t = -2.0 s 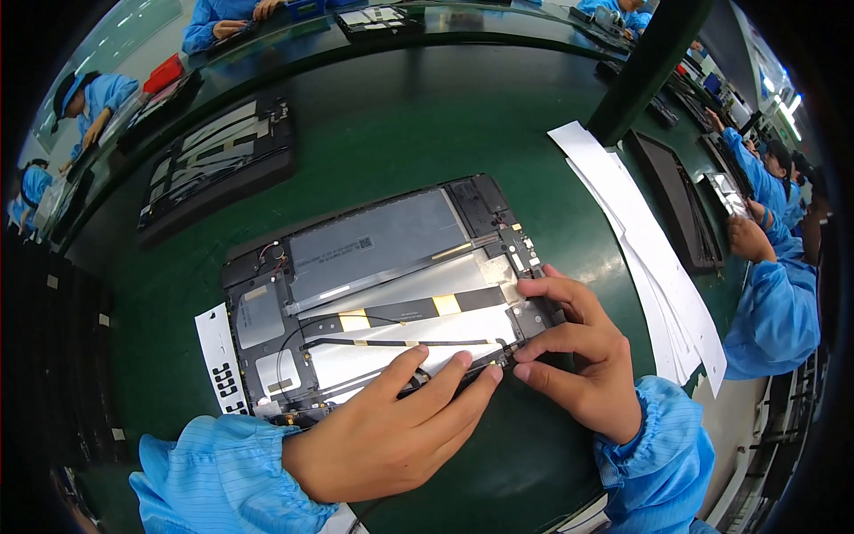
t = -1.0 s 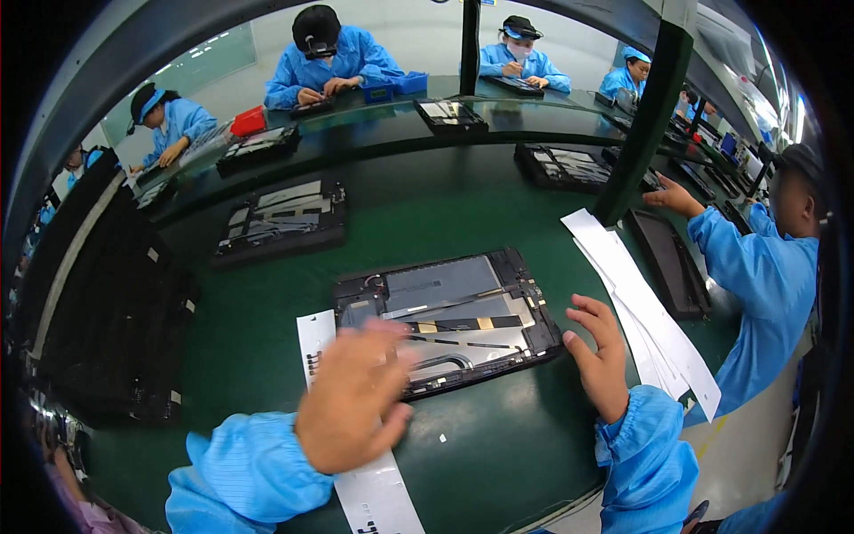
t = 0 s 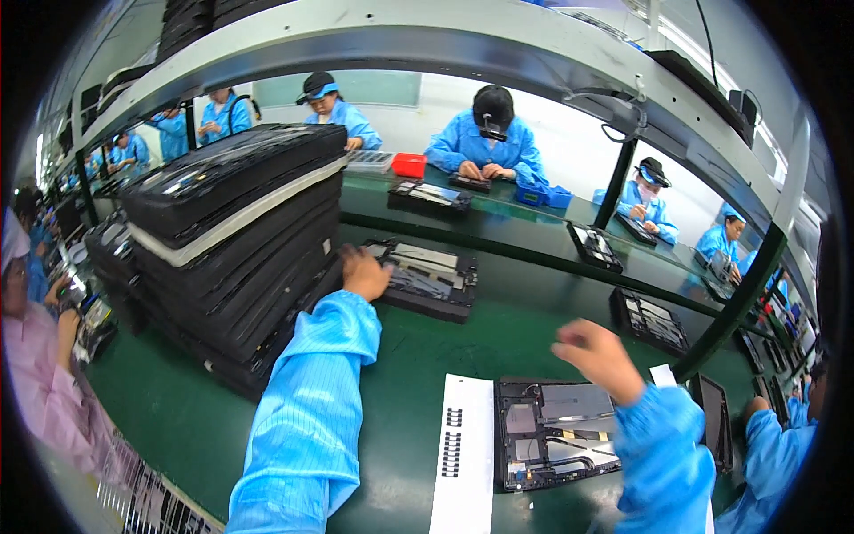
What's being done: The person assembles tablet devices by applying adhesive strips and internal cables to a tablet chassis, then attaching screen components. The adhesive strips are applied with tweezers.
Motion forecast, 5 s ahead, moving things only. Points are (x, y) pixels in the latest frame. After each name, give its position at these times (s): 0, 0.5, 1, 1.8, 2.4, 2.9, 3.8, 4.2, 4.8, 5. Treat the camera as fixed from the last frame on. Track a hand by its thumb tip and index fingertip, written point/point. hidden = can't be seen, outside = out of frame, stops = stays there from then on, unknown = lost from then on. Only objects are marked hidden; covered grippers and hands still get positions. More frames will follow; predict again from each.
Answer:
open tablet chassis in black tray: (563, 433) (563, 433) (564, 431) (514, 399) (393, 418) (393, 418) (393, 418) (393, 418) (344, 377) (306, 368)
open tablet chassis in black tray: (420, 276) (483, 278) (666, 448) (661, 472) stops
tall stack of black trays with one white tray: (240, 247) (240, 247) (240, 247) (240, 247) (240, 247) (272, 244) (372, 220) (343, 201) stops
left hand: (391, 269)/(361, 246) (441, 270)/(399, 261) (540, 399)/(533, 348) (462, 401)/(459, 369) (286, 405)/(218, 367) (311, 376)/(233, 347) (332, 263)/(313, 221) (348, 401)/(337, 356) (296, 432)/(284, 366) (252, 405)/(256, 349)
right hand: (555, 351)/(563, 337) (540, 283)/(557, 282) (716, 489)/(713, 478) (711, 517)/(711, 503) (671, 442)/(675, 405) (371, 295)/(364, 259) (422, 270)/(450, 256) (497, 329)/(512, 326) (393, 344)/(411, 317) (349, 353)/(360, 321)

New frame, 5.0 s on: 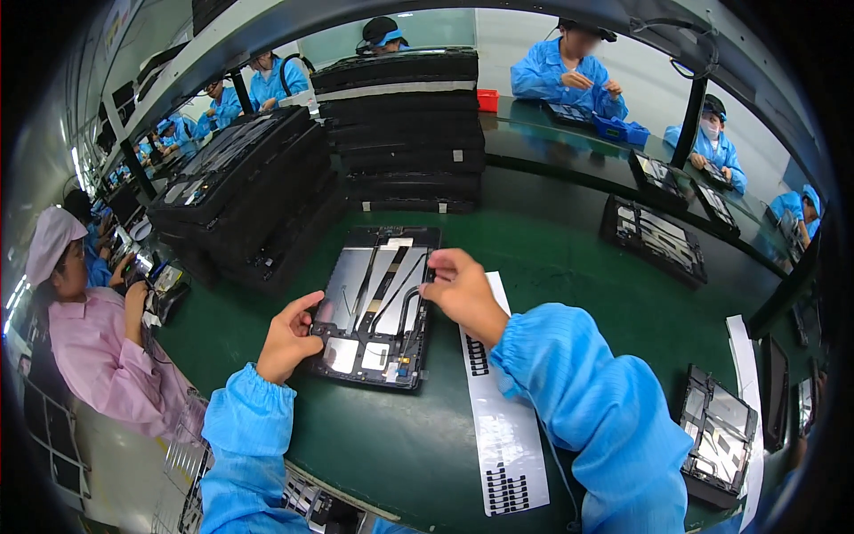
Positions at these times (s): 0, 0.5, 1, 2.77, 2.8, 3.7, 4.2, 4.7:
open tablet chassis in black tray: (374, 307) (379, 288) (384, 293) stops
open tablet chassis in black tray: (715, 434) (715, 434) (705, 438) (666, 385) (666, 384) (670, 382) (668, 381) (685, 379)
stack of black trays with tablets: (247, 200) (247, 200) (247, 200) (224, 206) (223, 208) (213, 221) (387, 210) (387, 210)
white sheet with black adhesive strips: (502, 407) (517, 404) (514, 411) (540, 404) stops
left hand: (319, 347)/(322, 292) (328, 301)/(315, 274) (508, 467)/(519, 399) (289, 274)/(283, 257) (289, 273)/(283, 256) (268, 306)/(261, 300) (329, 333)/(311, 298) (581, 349)/(594, 280)
right hand: (418, 289)/(428, 257) (484, 383)/(489, 334) (719, 460)/(738, 433) (688, 404)/(706, 378) (689, 404)/(706, 377) (688, 403)/(706, 377) (670, 406)/(696, 377) (735, 400)/(743, 386)

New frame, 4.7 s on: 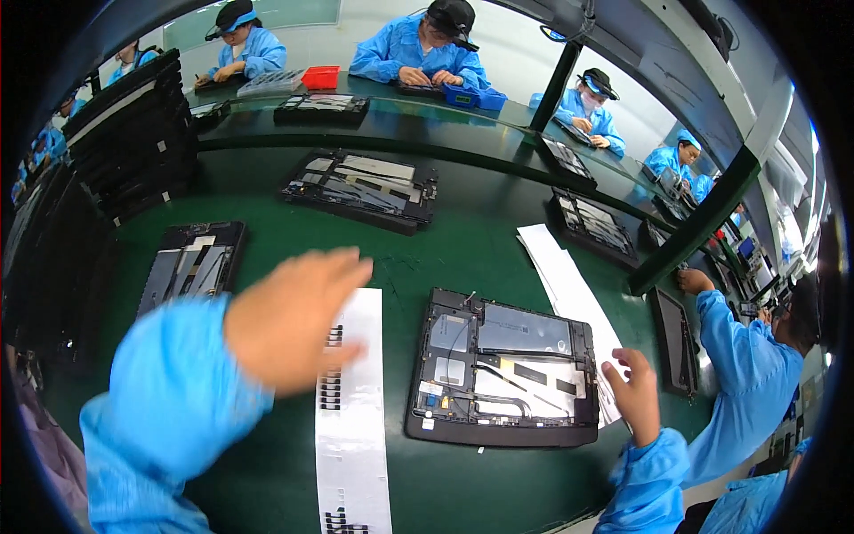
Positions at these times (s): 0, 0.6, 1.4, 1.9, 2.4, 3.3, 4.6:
open tablet chassis in black tray: (360, 188) (360, 192) (525, 365) (512, 371) (505, 368) (486, 396) (486, 396)
pile of white backing sheets: (571, 300) (571, 300) (571, 300) (589, 330) (614, 332) (629, 360) (638, 361)
small black adhesive strip: hidden hidden hidden hidden hidden (313, 332) (344, 342)
left hand: (354, 349)/(360, 267) (313, 187)/(284, 178) (456, 407)/(411, 341) (449, 416)/(400, 349) (455, 424)/(404, 324) (396, 471)/(354, 363) (385, 430)/(364, 371)
right hand: (606, 369)/(615, 352) (397, 194)/(423, 208) (599, 387)/(599, 373) (596, 337)/(591, 320) (591, 369)/(582, 355) (640, 394)/(636, 368) (367, 339)/(380, 339)

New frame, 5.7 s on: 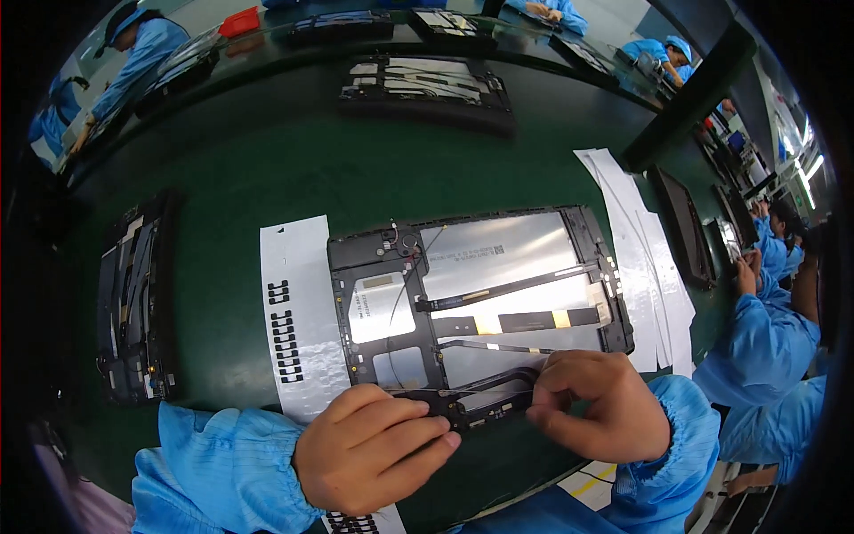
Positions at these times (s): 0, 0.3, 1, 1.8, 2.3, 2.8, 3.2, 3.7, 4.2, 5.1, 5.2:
open tablet chassis in black tray: (474, 314) (473, 312) (470, 310) (476, 312) (484, 311) (484, 311) (484, 311) (484, 311) (478, 297) (487, 298) (478, 297)
small black adhesive strip: (278, 284) (278, 284) (278, 284) (278, 284) (283, 287) (288, 290) (365, 311) (493, 341) (609, 362) (611, 364) (604, 365)
left hand: (421, 457)/(451, 441) (420, 455)/(443, 437) (444, 459)/(465, 435) (447, 447)/(471, 438) (330, 398)/(346, 334) (333, 390)/(307, 330) (347, 389)/(323, 328) (421, 456)/(466, 395) (514, 436)/(538, 403) (552, 425)/(563, 399) (548, 426)/(556, 399)
right hand: (540, 420)/(547, 411) (524, 423)/(534, 414) (524, 425)/(534, 413) (526, 423)/(526, 408) (539, 388)/(538, 373) (318, 284)/(326, 275) (305, 277)/(322, 267) (652, 361)/(651, 358) (606, 374)/(615, 371) (612, 384)/(618, 369) (604, 381)/(610, 370)

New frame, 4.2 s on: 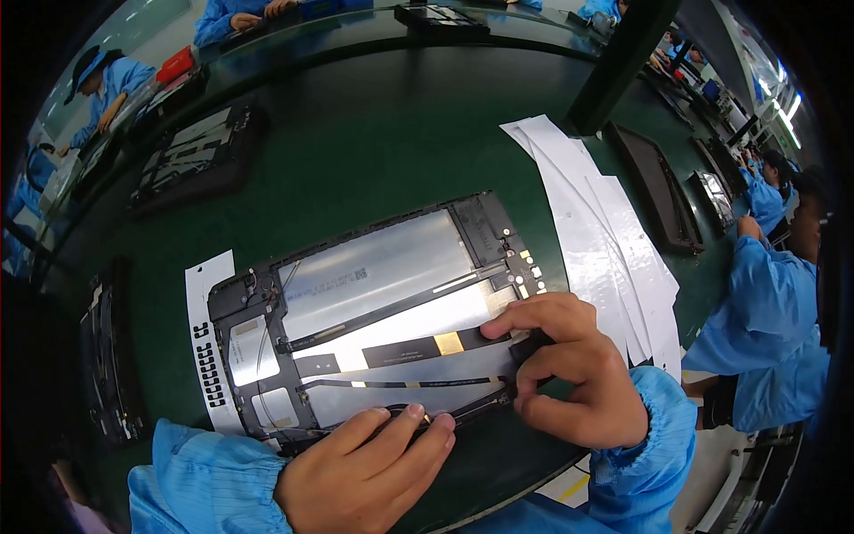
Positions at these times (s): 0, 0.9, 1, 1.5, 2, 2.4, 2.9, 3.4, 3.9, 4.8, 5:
open tablet chassis in black tray: (380, 320) (390, 321) (382, 321) (388, 325) (384, 325) (390, 328) (163, 352) (119, 358) (114, 377) (88, 369) (87, 368)
open tablet chassis in black tray: (198, 158) (198, 158) (198, 158) (198, 158) (198, 158) (198, 158) (198, 158) (198, 158) (198, 158) (141, 182) (136, 188)
left hand: (416, 473)/(437, 441) (455, 465)/(474, 434) (449, 466)/(465, 434) (460, 466)/(465, 439) (463, 464)/(469, 435) (283, 455)/(193, 354) (253, 521)/(124, 445) (171, 438)/(121, 441) (129, 436)/(101, 453) (153, 410)/(111, 386) (138, 398)/(101, 378)
right hand: (525, 407)/(536, 403) (538, 415)/(539, 401) (528, 411)/(531, 401) (528, 408)/(536, 399) (528, 404)/(532, 394) (548, 338)/(554, 281) (251, 198)/(305, 45) (110, 264)/(111, 249) (102, 253)/(109, 250) (257, 172)/(237, 156) (245, 182)/(225, 168)

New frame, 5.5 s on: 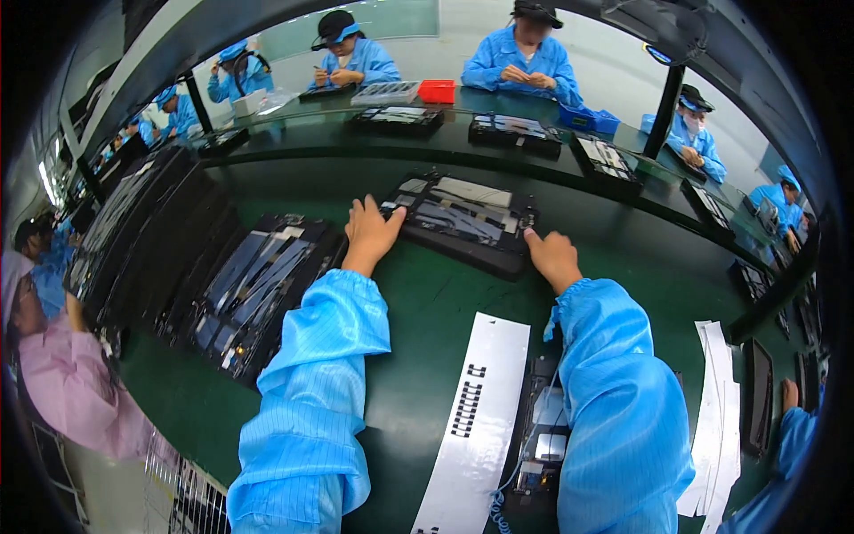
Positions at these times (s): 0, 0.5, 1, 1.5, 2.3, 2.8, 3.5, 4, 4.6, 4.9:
open tablet chassis in black tray: (462, 220) (510, 191) (623, 398) (599, 423) (567, 446) (567, 446) (567, 446) (567, 446) (610, 439) (612, 440)
white sheet with black adhesive strips: (476, 425) (476, 425) (476, 425) (476, 425) (476, 425) (477, 433) (481, 443) stops
small black adhesive strip: hidden hidden hidden (483, 367) (484, 366) (478, 355) (478, 367) (505, 374) (624, 517) (625, 513)
left hand: (403, 214)/(371, 197) (456, 191)/(406, 163) (524, 500)/(519, 368) (497, 503)/(500, 391) (486, 417)/(482, 360) (466, 404)/(446, 317) (478, 385)/(480, 362) (480, 392)/(485, 352) (536, 524)/(560, 526) (542, 529)/(566, 527)
right hand: (524, 231)/(542, 241) (586, 210)/(601, 222) (694, 475)/(730, 409) (666, 472)/(699, 431) (495, 364)/(505, 364) (575, 371)/(583, 370) (488, 378)/(496, 369) (530, 374)/(532, 369) (627, 523)/(630, 522) (628, 518)/(631, 517)

